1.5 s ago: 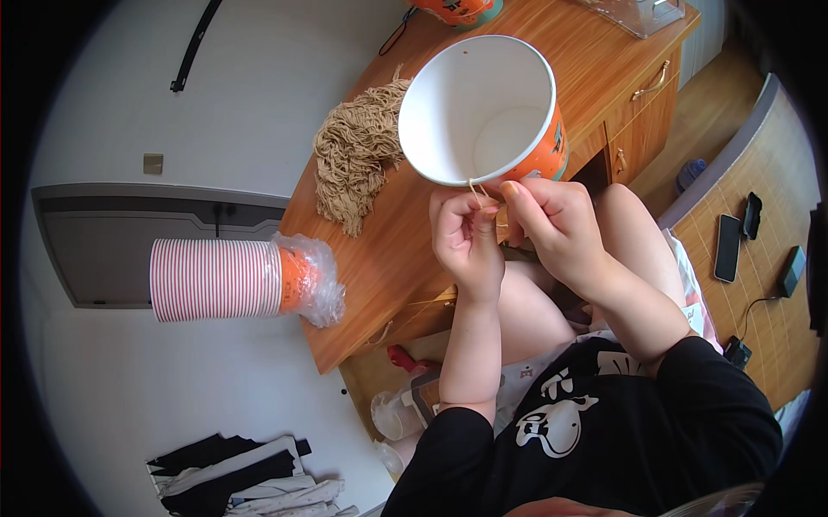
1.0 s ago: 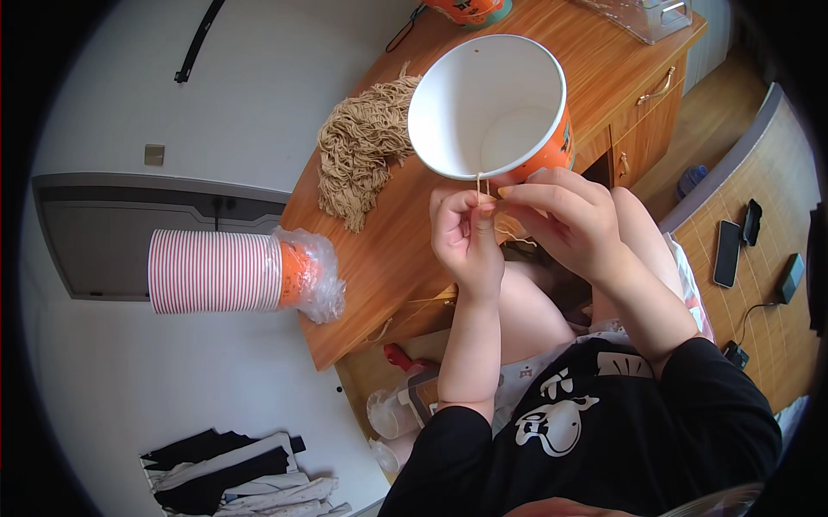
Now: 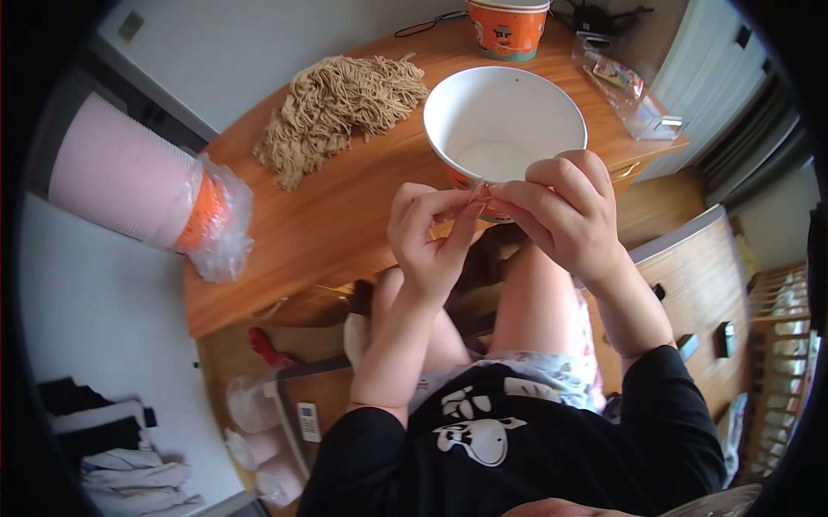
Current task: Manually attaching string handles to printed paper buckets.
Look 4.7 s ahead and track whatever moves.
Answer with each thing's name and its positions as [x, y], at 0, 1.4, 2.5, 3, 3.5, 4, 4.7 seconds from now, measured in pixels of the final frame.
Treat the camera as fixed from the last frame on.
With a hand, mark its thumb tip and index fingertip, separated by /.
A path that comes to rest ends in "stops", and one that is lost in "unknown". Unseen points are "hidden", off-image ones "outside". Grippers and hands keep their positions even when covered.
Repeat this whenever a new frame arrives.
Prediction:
left hand: [476, 203]/[465, 196] [483, 202]/[477, 195] [460, 203]/[472, 197] [480, 213]/[479, 201] [481, 205]/[477, 195] [487, 202]/[486, 194] [486, 212]/[486, 203]
right hand: [505, 209]/[505, 190] [496, 200]/[487, 182] [497, 199]/[480, 183] [493, 203]/[484, 190] [500, 197]/[486, 185] [510, 189]/[494, 177] [512, 183]/[499, 174]

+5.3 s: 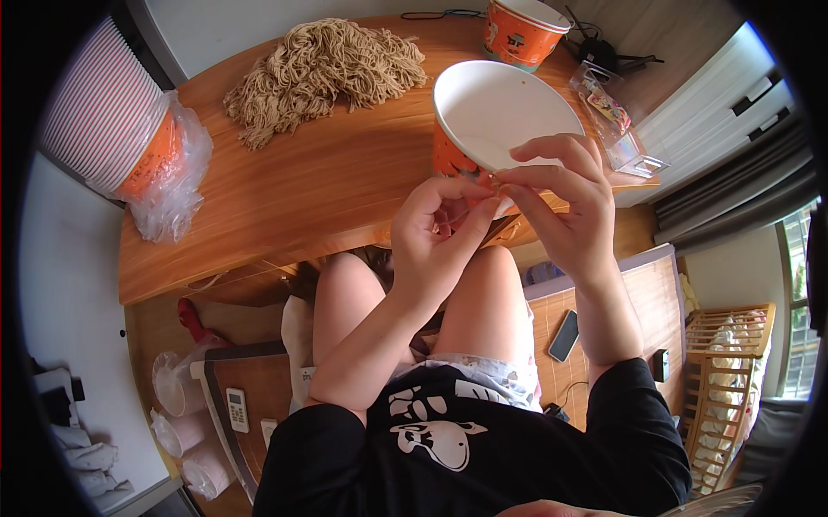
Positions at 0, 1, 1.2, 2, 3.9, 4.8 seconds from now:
beige string handle: [495, 186] [499, 198] [501, 200] [489, 200] [468, 173] [473, 187]
left hand: [490, 204]/[484, 193] [481, 211]/[482, 195] [489, 217]/[486, 188] [476, 215]/[471, 202] [464, 195]/[465, 190] [470, 199]/[469, 189]
right hand: [513, 190]/[505, 176] [506, 215]/[518, 207] [504, 217]/[515, 210] [501, 220]/[495, 212] [486, 188]/[489, 176] [490, 193]/[481, 175]

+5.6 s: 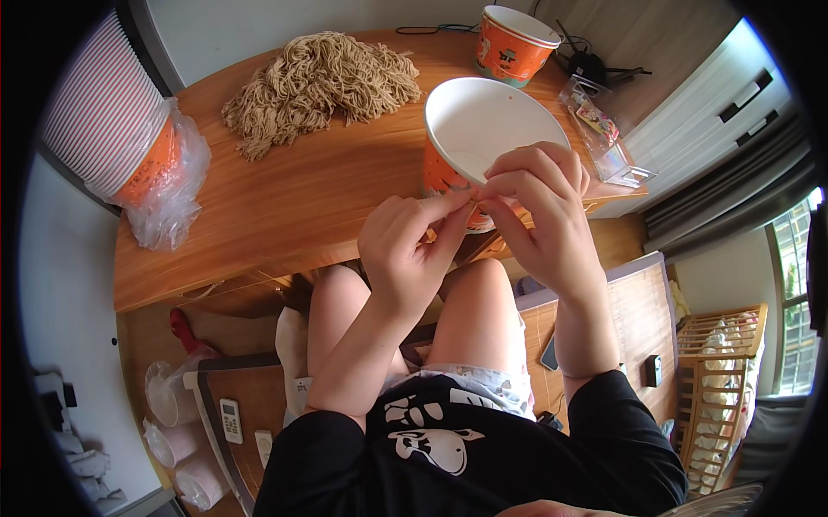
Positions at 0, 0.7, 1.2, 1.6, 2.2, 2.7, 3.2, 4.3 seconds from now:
right hand: [489, 206]/[488, 192] [495, 210]/[490, 196] [494, 212]/[490, 195] [493, 216]/[490, 191] [493, 212]/[491, 198] [500, 203]/[498, 194] [500, 206]/[499, 197] [505, 211]/[500, 198]

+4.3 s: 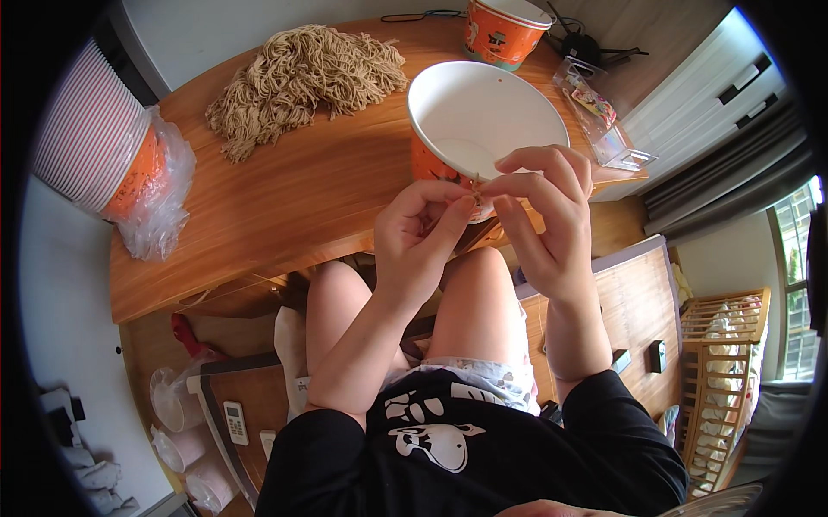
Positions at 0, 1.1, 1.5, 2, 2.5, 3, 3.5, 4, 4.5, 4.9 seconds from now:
orange printed paper bucket: [485, 131] [486, 130] [486, 128] [485, 130] [488, 134] [485, 134] [467, 127] [459, 123] [458, 123] [469, 126]
beige string handle: [476, 190] [477, 190] [479, 190] [480, 192] [479, 204] [461, 211] [455, 206] [444, 196] stops
left hand: [461, 203]/[465, 191] [460, 199]/[463, 189] [460, 200]/[464, 190] [460, 201]/[463, 193] [464, 228]/[464, 208] [444, 226]/[453, 205] [439, 221]/[444, 206] [437, 222]/[438, 213] [428, 212]/[433, 195] [445, 208]/[448, 198]
right hand: [497, 202]/[492, 189] [496, 195]/[496, 186] [496, 196]/[497, 184] [500, 205]/[501, 194] [490, 218]/[494, 210] [457, 219]/[467, 214] [467, 225]/[470, 216] [459, 215]/[471, 209] [452, 216]/[467, 212] [447, 222]/[464, 214]

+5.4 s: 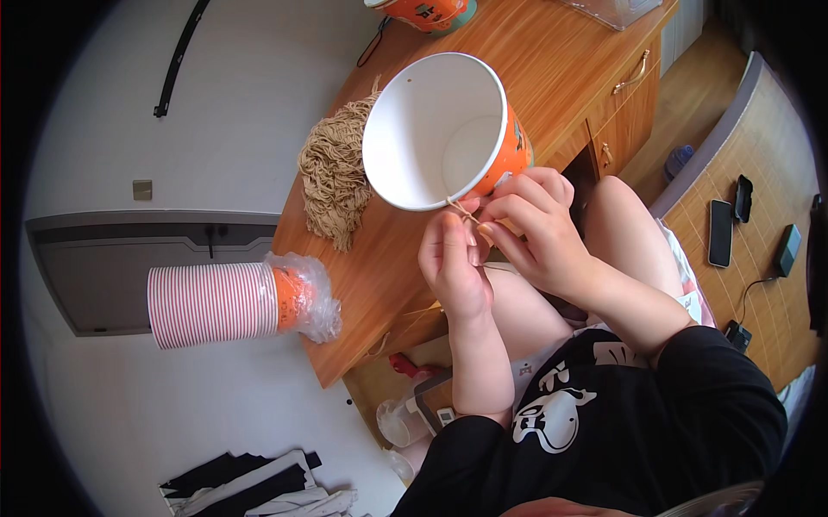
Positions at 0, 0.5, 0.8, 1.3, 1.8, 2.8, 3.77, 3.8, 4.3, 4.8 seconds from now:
orange printed paper bucket: [444, 133] [445, 131] [445, 132] [423, 117] [426, 156] [446, 77] [379, 96] [380, 95] [401, 99] [373, 131]
beige string handle: [467, 215] [472, 217] [464, 224] [443, 198] [467, 227] hidden [452, 136] [453, 136] [483, 151] [435, 190]
left hand: [444, 216]/[466, 204] [446, 233]/[465, 202] [439, 226]/[461, 208] [436, 192]/[443, 189] [469, 227]/[459, 216] [448, 156]/[448, 163] [436, 129]/[448, 117] [437, 129]/[449, 117] [470, 147]/[483, 139] [400, 225]/[407, 229]
right hand: [490, 229]/[491, 216] [478, 254]/[483, 230] [482, 248]/[488, 236] [458, 224]/[469, 222] [465, 206]/[451, 196] [452, 190]/[451, 190] [459, 141]/[453, 124] [460, 143]/[455, 127] [483, 200]/[483, 147] [513, 92]/[532, 121]

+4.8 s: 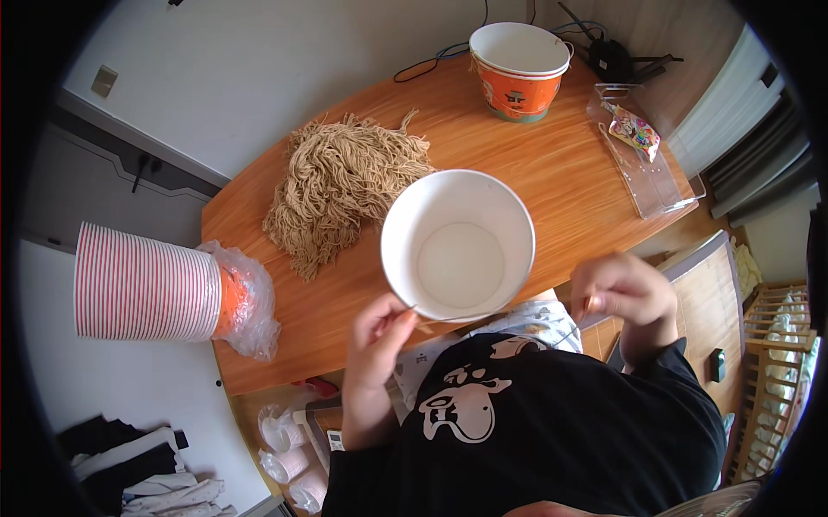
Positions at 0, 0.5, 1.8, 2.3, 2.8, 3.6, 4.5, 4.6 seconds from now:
orange printed paper bucket: [458, 246] [420, 262] [409, 254] [409, 254] [409, 254] [409, 254] [416, 249] [415, 248]
beige string handle: [476, 317] [438, 262] [442, 287] [437, 283] [420, 277] [488, 294] [441, 343] [440, 342]
left hand: [412, 314]/[416, 317] [294, 267]/[312, 253] [441, 337]/[477, 342] [445, 354]/[447, 374] [424, 332]/[431, 341] [422, 333]/[436, 340] [434, 355]/[429, 348] [434, 356]/[429, 349]
right hand: [590, 306]/[579, 315] [514, 231]/[512, 257] [475, 386]/[446, 372] [494, 315]/[497, 296] [465, 330]/[442, 304] [501, 295]/[474, 282] [458, 345]/[441, 338] [457, 345]/[441, 338]

